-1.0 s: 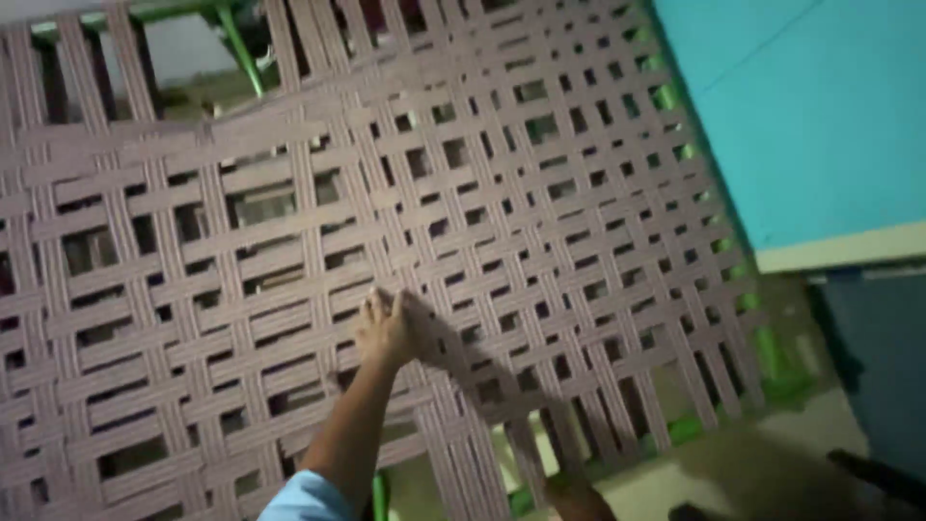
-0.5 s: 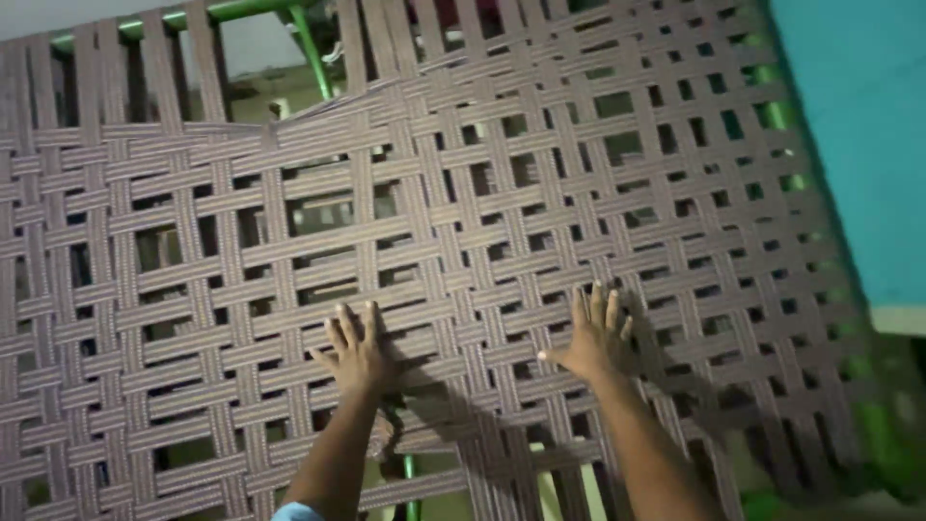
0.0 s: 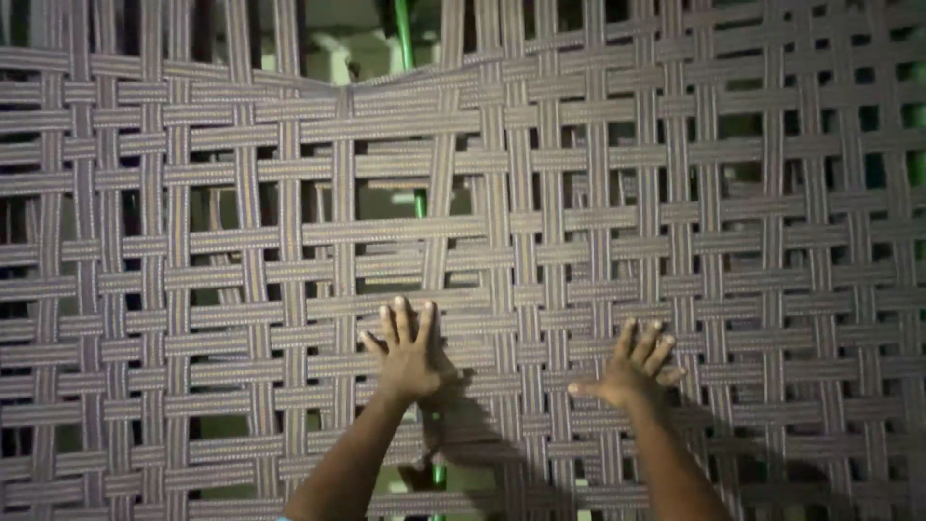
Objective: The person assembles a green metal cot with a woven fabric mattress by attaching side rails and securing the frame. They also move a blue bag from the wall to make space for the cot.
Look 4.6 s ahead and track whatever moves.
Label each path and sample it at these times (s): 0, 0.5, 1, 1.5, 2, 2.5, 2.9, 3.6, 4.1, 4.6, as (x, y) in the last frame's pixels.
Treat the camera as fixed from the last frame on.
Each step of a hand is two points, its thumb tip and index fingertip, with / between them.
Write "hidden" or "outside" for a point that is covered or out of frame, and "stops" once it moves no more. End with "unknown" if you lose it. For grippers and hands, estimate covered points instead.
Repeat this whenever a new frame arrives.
green metal cot with woven straps: (427, 268) (416, 266) (415, 269) (412, 282) stops
left hand: (454, 371)/(426, 301) (454, 372)/(417, 283) (454, 376)/(415, 287) (458, 383)/(415, 299) stops
right hand: (571, 385)/(636, 318) (575, 388)/(639, 320) (582, 388)/(637, 312) (582, 396)/(632, 317) stops

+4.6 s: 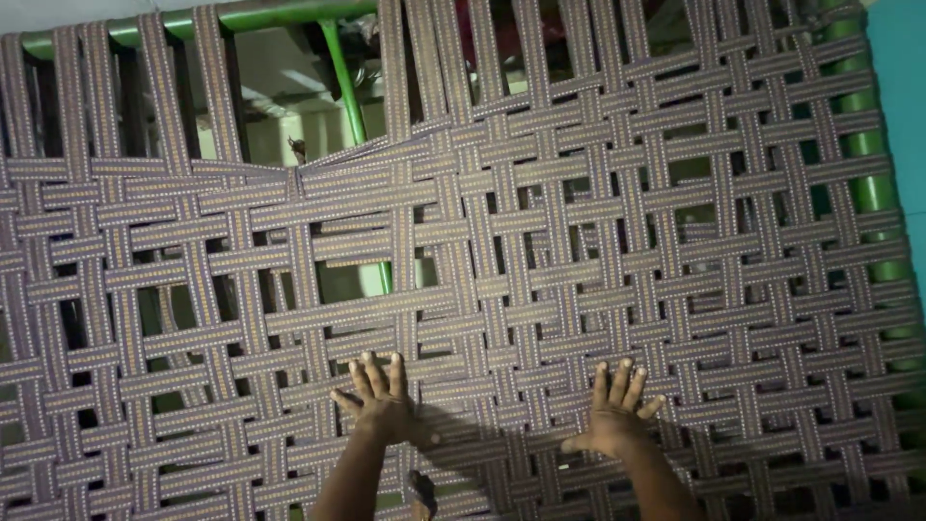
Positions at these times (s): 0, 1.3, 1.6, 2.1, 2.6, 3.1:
green metal cot with woven straps: (391, 336) (434, 340) stops
left hand: (437, 442)/(392, 354) (335, 422)/(390, 385) (402, 389)/(456, 376) (322, 423)/(391, 393) outside outside
right hand: (563, 449)/(605, 365) (686, 416)/(621, 384) (755, 492)/(703, 462) outside/(729, 513) outside outside

